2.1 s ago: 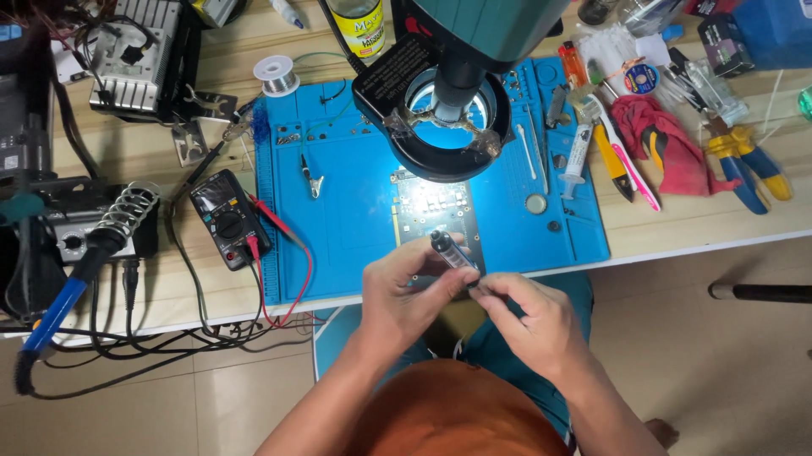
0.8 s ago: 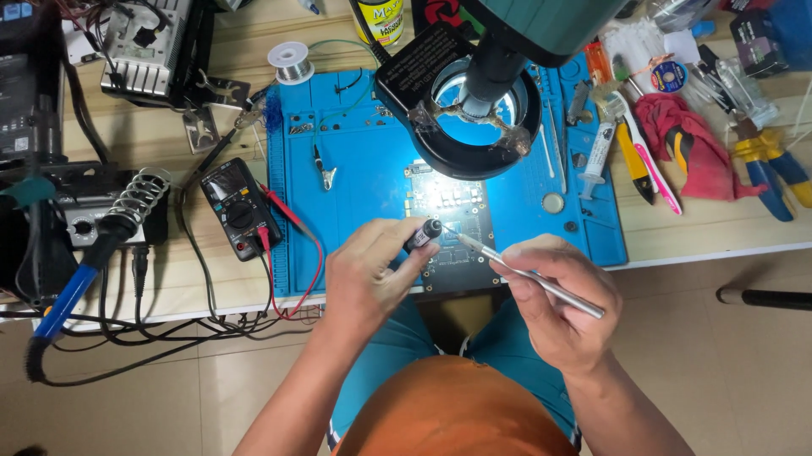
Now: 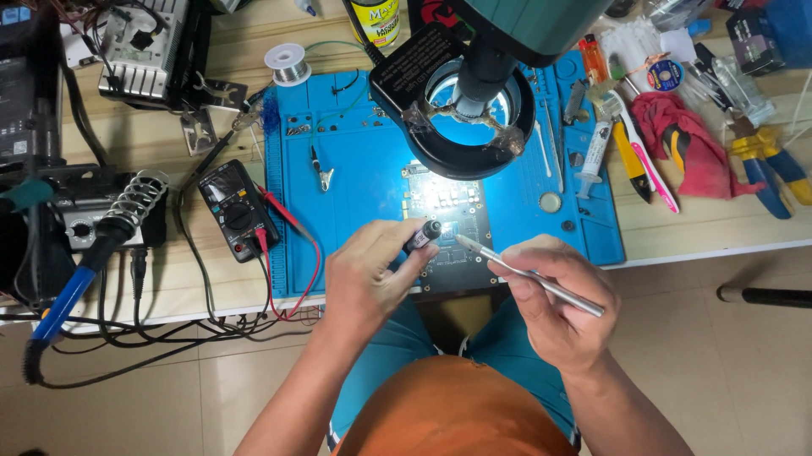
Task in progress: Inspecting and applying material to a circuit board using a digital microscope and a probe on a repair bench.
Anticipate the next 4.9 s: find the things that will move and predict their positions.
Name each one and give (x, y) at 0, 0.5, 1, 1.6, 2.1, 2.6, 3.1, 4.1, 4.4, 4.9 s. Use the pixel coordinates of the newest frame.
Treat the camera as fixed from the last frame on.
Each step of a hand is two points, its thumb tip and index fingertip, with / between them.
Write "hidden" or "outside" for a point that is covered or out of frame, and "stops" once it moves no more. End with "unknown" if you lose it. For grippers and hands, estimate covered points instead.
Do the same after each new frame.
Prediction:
small black tube with label: (424, 236) (422, 236) (398, 213) (368, 169) (374, 164) stops
silver precision knife: (529, 275) (536, 255) (550, 227) (523, 179) (516, 185) (512, 184) stops
left hand: (430, 244)/(426, 223) (429, 242)/(425, 222) (414, 223)/(403, 207) (384, 168)/(369, 161) (391, 182)/(361, 147) (399, 217)/(337, 164) (397, 220)/(341, 167) stops
right hand: (511, 278)/(504, 260) (538, 263)/(519, 243) (550, 229)/(537, 214) (475, 163)/(475, 163) (480, 181)/(476, 174) (484, 180)/(490, 199) (484, 184)/(495, 201) (478, 181)/(491, 200) (484, 186)/(498, 205) (482, 186)/(498, 203)

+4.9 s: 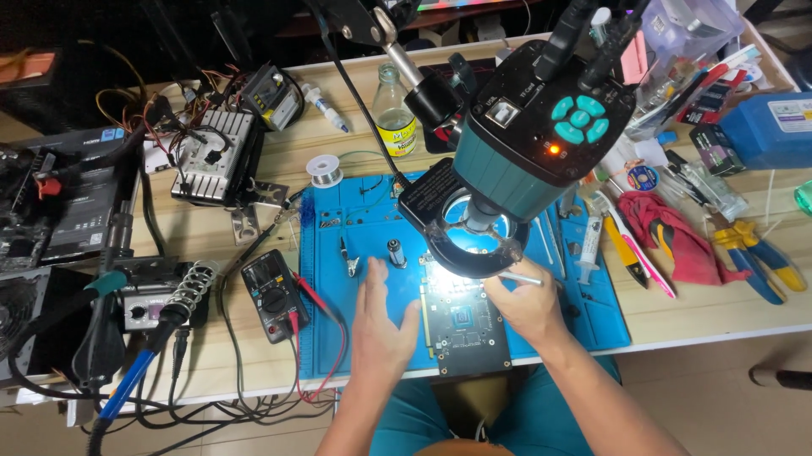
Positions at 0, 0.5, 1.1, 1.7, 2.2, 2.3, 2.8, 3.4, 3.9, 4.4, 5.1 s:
right hand: (491, 273)/(505, 289) (489, 271)/(490, 279) (490, 271)/(499, 287) (490, 270)/(495, 283) (488, 270)/(493, 279) (489, 271)/(496, 283) (489, 272)/(499, 287) stops

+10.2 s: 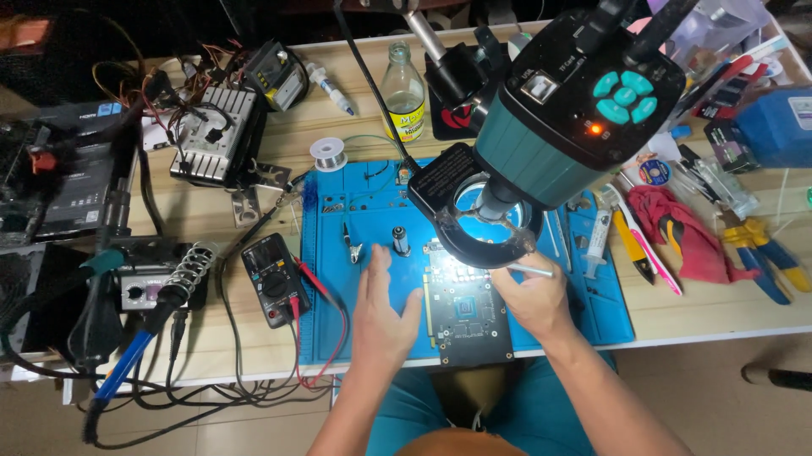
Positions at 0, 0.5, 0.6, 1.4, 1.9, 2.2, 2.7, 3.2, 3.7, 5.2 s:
silver precision knife: (523, 267) (523, 268) (523, 268) (529, 266) (572, 291) (719, 354) outside (790, 368) outside outside
red cloth: (691, 236) (691, 236) (691, 236) (691, 236) (691, 236) (691, 236) (678, 219) (720, 186) outside (771, 401)
left hand: (416, 292)/(373, 245) (418, 290)/(376, 244) (418, 291)/(376, 245) (417, 289)/(375, 243) (401, 298)/(382, 277) (540, 343)/(544, 324) (685, 260)/(723, 239) (697, 170)/(707, 171) outside (760, 384)/(774, 382)
right hand: (494, 261)/(502, 275) (499, 267)/(496, 266) (499, 267)/(496, 266) (499, 261)/(495, 257) (561, 286)/(557, 277) (701, 347)/(712, 337) (805, 398)/outside (788, 370)/(790, 349) outside outside

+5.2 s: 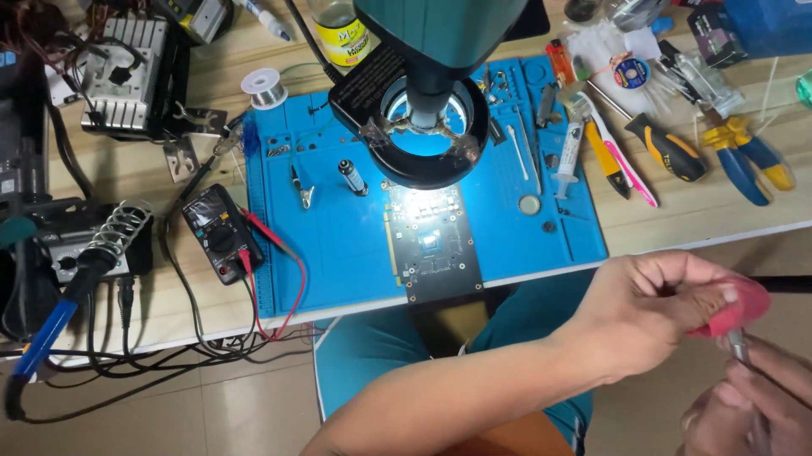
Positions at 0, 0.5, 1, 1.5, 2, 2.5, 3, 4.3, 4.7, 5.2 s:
silver precision knife: (743, 361) (725, 343) (686, 364) (756, 374) (560, 238) (485, 208) (488, 206) (488, 199) stops
red cloth: (738, 307) (708, 303) (653, 286) (690, 125) (634, 149) stops
left hand: (728, 289)/(744, 287) (698, 291)/(723, 272) (654, 271)/(666, 272) (686, 158)/(667, 80) (441, 273)/(434, 242) (452, 313)/(404, 226) (448, 323)/(407, 228) (446, 314)/(408, 229) stops
right hand: (752, 380)/(735, 370) (726, 374)/(720, 357) (682, 357)/(667, 349) (743, 376)/(756, 364) (529, 232)/(524, 227) (446, 189)/(441, 180) (438, 190)/(441, 187) (434, 189)/(437, 179) (429, 188)/(434, 177) (424, 188)/(433, 179)

